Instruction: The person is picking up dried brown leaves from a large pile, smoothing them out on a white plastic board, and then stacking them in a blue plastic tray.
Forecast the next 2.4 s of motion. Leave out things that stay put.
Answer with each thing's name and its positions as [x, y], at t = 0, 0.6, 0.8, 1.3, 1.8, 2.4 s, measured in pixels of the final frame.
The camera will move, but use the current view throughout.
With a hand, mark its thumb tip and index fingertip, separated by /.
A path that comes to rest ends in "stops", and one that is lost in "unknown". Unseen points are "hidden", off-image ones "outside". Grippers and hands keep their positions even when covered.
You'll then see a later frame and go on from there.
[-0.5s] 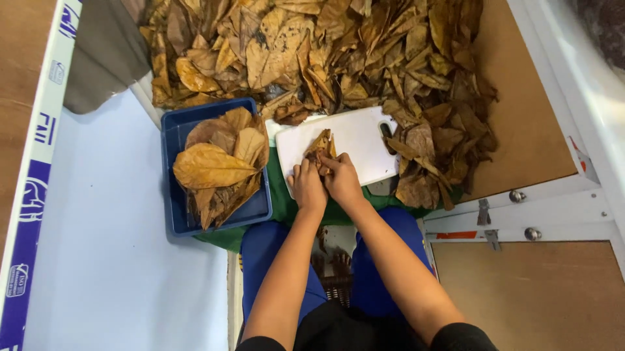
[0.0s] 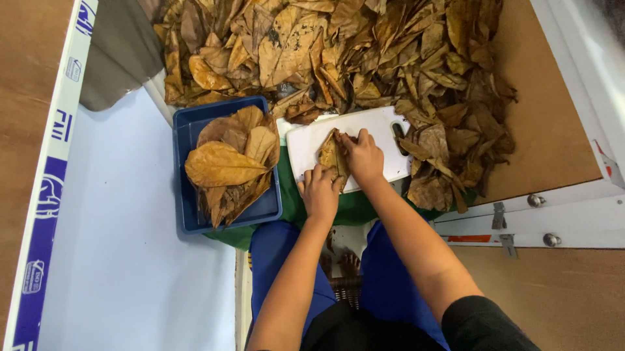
dried yellow-brown leaf: hidden [365, 88] [329, 154] [334, 154] [332, 155] [340, 161]
left hand: [342, 180]/[334, 174] [340, 179]/[333, 173] [338, 181]/[333, 179] [337, 187]/[334, 174] [341, 182]/[337, 176] [340, 190]/[335, 189]
right hand: [348, 146]/[341, 137] [357, 122]/[357, 105] [340, 144]/[344, 110] [347, 173]/[343, 160] [346, 137]/[348, 128] [350, 169]/[355, 154]

